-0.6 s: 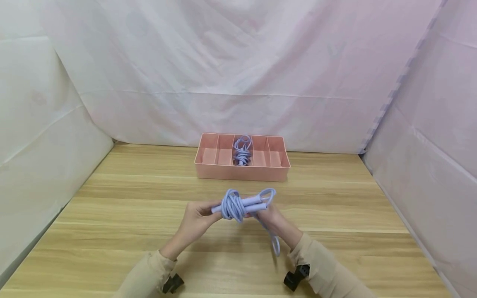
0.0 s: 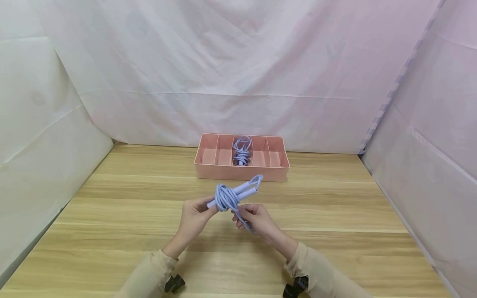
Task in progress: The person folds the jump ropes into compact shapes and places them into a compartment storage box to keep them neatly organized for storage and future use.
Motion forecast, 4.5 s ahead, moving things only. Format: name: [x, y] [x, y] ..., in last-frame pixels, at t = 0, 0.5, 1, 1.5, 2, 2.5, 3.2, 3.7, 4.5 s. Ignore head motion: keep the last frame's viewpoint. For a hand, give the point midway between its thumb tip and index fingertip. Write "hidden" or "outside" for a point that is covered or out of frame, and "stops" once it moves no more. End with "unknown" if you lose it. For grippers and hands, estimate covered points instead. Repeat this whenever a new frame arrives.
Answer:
light blue jump rope: [230, 197] [216, 189] [213, 188] [221, 197] [231, 216] [239, 231] [235, 215] [232, 202] [233, 197]
left hand: [220, 203] [206, 194] [203, 194] [211, 203] [221, 219] [229, 231] [225, 220] [224, 214] [227, 210]
right hand: [236, 214] [237, 223] [239, 225] [243, 215] [239, 217] [244, 221] [241, 202] [250, 186] [251, 182]

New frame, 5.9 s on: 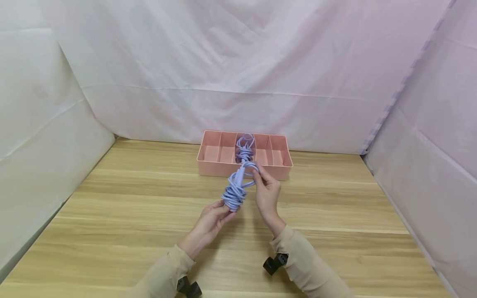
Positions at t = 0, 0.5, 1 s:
right hand: [256, 167] [245, 174] unknown

